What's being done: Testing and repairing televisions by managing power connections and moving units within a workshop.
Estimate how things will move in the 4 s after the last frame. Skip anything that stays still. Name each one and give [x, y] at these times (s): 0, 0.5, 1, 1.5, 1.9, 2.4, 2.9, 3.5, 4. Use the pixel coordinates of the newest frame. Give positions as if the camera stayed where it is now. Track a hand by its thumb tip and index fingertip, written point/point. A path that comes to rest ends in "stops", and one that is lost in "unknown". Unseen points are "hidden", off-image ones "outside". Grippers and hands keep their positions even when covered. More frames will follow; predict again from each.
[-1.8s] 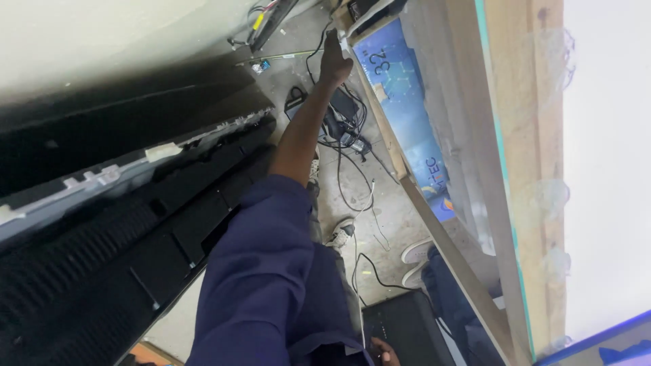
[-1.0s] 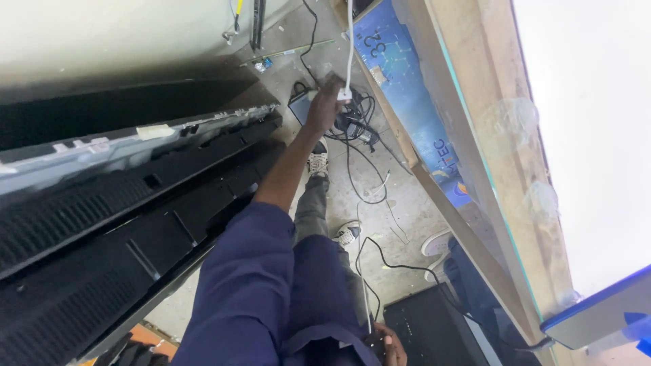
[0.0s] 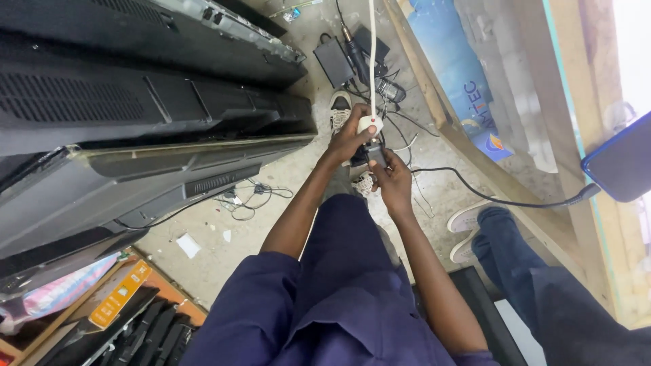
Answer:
white power strip: [367, 132] [373, 126] [383, 119] [369, 113] [356, 129] [352, 158] [342, 148] [342, 147] [338, 144]
black TV power cord with plug: [362, 158] [367, 144] hidden hidden hidden hidden hidden hidden hidden
black charger with white and black cables: [375, 154] [385, 148] [386, 136] [374, 127] [363, 143] [362, 174] [353, 157] [355, 154] [348, 154]
left hand: [375, 128]/[373, 119] [379, 118]/[380, 110] [390, 116]/[390, 108] [377, 112]/[374, 97] [361, 126]/[360, 114] [357, 157]/[357, 143] [343, 139]/[346, 134] [342, 136]/[344, 133] [339, 137]/[339, 129]
right hand: [372, 161]/[379, 149] [376, 156]/[392, 134] [376, 141]/[392, 123] [373, 152]/[393, 126] [372, 178]/[369, 162] [395, 205]/[375, 201] [399, 185]/[381, 178] [360, 172]/[369, 172] [362, 186]/[371, 183]

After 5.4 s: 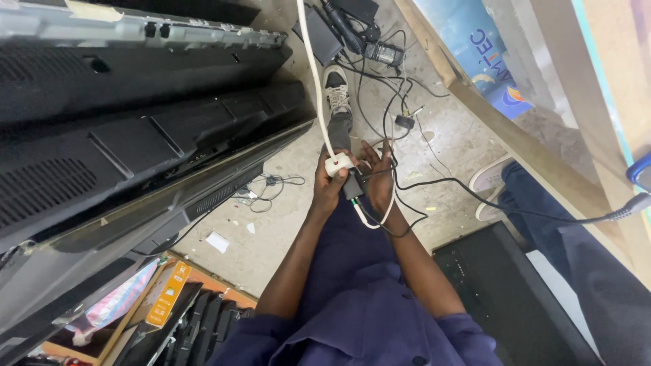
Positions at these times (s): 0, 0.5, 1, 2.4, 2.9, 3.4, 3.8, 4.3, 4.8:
white power strip: [341, 166] [323, 177] [331, 223] [283, 238] [287, 242] [285, 240] [287, 231] [306, 195] [336, 143]
black TV power cord with plug: hidden [337, 190] [348, 235] hidden hidden hidden hidden [315, 207] [334, 163]
thin black cable with three-pin plug: [404, 122] [383, 129] [366, 131] [346, 96] [359, 111] [362, 98] [350, 101] [360, 113] hidden
black charger with white and black cables: [351, 186] [334, 204] [333, 260] hidden hidden hidden [282, 259] [307, 216] [335, 160]
left hand: [344, 170]/[347, 153] [318, 192]/[320, 163] [316, 252]/[323, 214] [242, 256]/[252, 242] [245, 256]/[256, 245] [252, 263]/[259, 238] [266, 253]/[270, 227] [302, 194]/[309, 179] [339, 139]/[346, 130]
right hand: [389, 150]/[385, 138] [365, 193]/[362, 177] [411, 193]/[408, 189] [389, 100]/[392, 102] [383, 97]/[384, 98] [386, 94]/[393, 97] [387, 90]/[386, 95] [384, 97]/[391, 95] [397, 94]/[394, 95]

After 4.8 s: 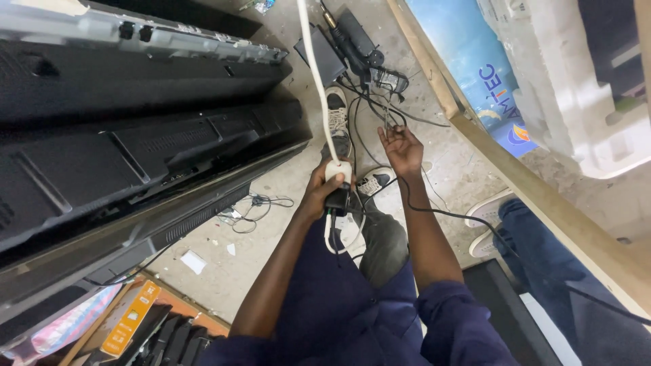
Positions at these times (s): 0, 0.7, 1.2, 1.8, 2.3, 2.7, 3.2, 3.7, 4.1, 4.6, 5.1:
white power strip: [339, 181] [358, 145] [357, 140] [347, 135] [356, 138] [344, 146] [353, 155] [328, 178] [305, 231] [301, 321] outside
black TV power cord with plug: [336, 205] [360, 148] [360, 143] [348, 138] [358, 143] [343, 151] [354, 163] [334, 186] [323, 258] [326, 346] outside
thin black cable with three-pin plug: hidden hidden [387, 178] [371, 153] [386, 178] [385, 31] [428, 96] stops
black charger with white and black cables: [337, 200] [373, 131] [370, 122] [359, 119] [369, 127] [351, 136] [364, 154] [323, 170] [304, 237] [300, 302] outside
left hand: [344, 178]/[351, 167] [385, 107]/[381, 102] [387, 95]/[378, 93] [370, 94]/[360, 93] [381, 103]/[376, 104] [359, 111]/[360, 110] [369, 129]/[370, 120] [318, 142]/[327, 139] [295, 215]/[314, 204] [280, 300]/[303, 274] outside
right hand: [405, 128]/[401, 129] [388, 126]/[386, 127] [387, 125]/[384, 125] [414, 133]/[419, 132] [383, 153]/[385, 129] [383, 136]/[385, 125] [393, 99]/[393, 95] [414, 108]/[413, 89] [374, 221]/[361, 224] [482, 292]/[462, 313] outside

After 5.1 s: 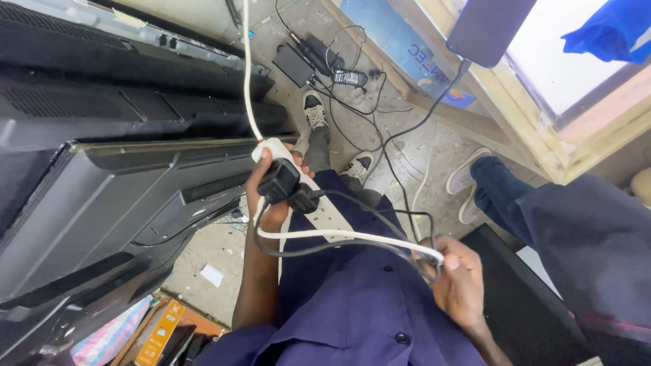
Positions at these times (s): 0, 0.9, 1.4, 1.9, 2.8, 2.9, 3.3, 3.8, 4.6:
white power strip: [307, 195] [234, 227] [279, 213] [297, 210] [303, 220] [305, 220] [306, 224] [329, 266] [343, 280]
black TV power cord with plug: [303, 198] [208, 232] [277, 210] [308, 247] [311, 249] [316, 251] [324, 276] [332, 253] [337, 254]
black charger with white and black cables: [279, 181] [137, 309] [255, 184] [297, 177] [298, 184] [301, 183] [298, 190] [344, 242] [353, 261]
left hand: [267, 151]/[291, 151] [132, 159]/[183, 154] [226, 143]/[248, 142] [272, 147]/[275, 138] [284, 157]/[279, 140] [286, 158]/[280, 140] [283, 163]/[277, 148] [344, 203]/[336, 205] [361, 225]/[356, 213]
right hand: [450, 256]/[418, 259] outside [379, 241]/[371, 229] [327, 265]/[301, 249] [331, 261]/[303, 247] [333, 263]/[305, 249] [360, 301]/[348, 285] [351, 251]/[348, 253] [360, 253]/[362, 254]

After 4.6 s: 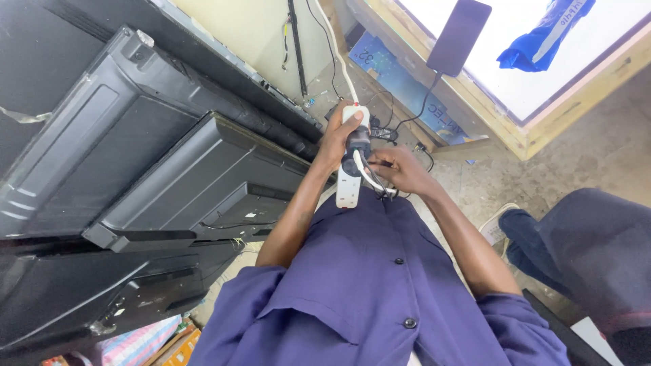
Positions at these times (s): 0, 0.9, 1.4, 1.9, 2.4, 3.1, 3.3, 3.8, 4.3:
white power strip: [351, 159] [329, 144] [341, 143] [320, 136] [318, 134] [318, 141] [301, 134] [308, 129] [346, 118]
black TV power cord with plug: [351, 166] [424, 121] [387, 142] [397, 150] [415, 158] [427, 152] [487, 155] [576, 232] [388, 153]
black charger with white and black cables: [358, 143] [323, 120] [344, 115] [319, 109] [319, 108] [306, 111] [286, 107] [274, 93] [334, 82]
left hand: [362, 109]/[361, 112] [316, 91]/[318, 96] [331, 87]/[328, 91] [302, 83]/[300, 89] [300, 82]/[296, 87] [296, 90]/[293, 88] [274, 85]/[273, 83] [263, 74]/[283, 82] [327, 48]/[352, 71]
right hand: [366, 166]/[368, 169] [417, 140]/[414, 136] [393, 161]/[385, 159] [404, 171]/[398, 168] [422, 180]/[422, 168] [443, 169]/[443, 169] [496, 179]/[495, 181] [533, 246]/[533, 236] [357, 176]/[359, 160]

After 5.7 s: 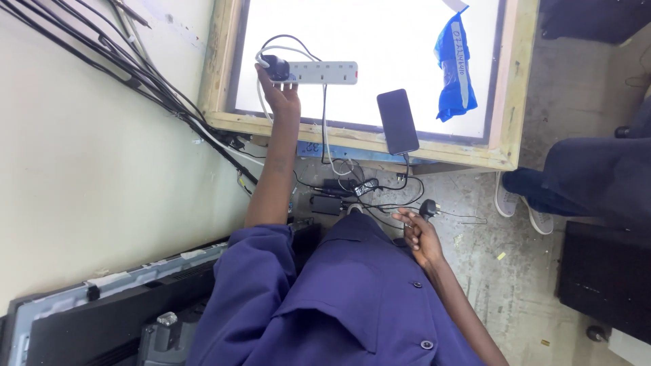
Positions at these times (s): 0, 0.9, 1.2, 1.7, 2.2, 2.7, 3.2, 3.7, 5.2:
white power strip: [308, 72] [294, 152] [298, 135] [336, 141] [331, 135] [342, 115] [345, 100] [346, 97] [333, 109]
black TV power cord with plug: [428, 209] [340, 161] [357, 164] [369, 163] [366, 163] [371, 150] [358, 136] [367, 149] [577, 274]
black charger with white and black cables: [276, 69] [290, 116] [288, 109] [323, 108] [320, 106] [338, 87] [354, 70] [355, 69] hidden
left hand: [259, 66]/[269, 65] [283, 100]/[288, 94] [283, 102]/[270, 83] [300, 101]/[297, 84] [287, 115]/[285, 124] [244, 40]/[249, 43] [320, 79]/[319, 54] [338, 127]/[329, 110] [331, 213]/[329, 218]
right hand: [410, 213]/[399, 210] [331, 170]/[313, 163] [346, 176]/[330, 165] [354, 175]/[342, 171] [353, 168]/[341, 177] [355, 159]/[342, 160] [343, 141]/[337, 149] [360, 152]/[351, 170] [594, 269]/[578, 258]

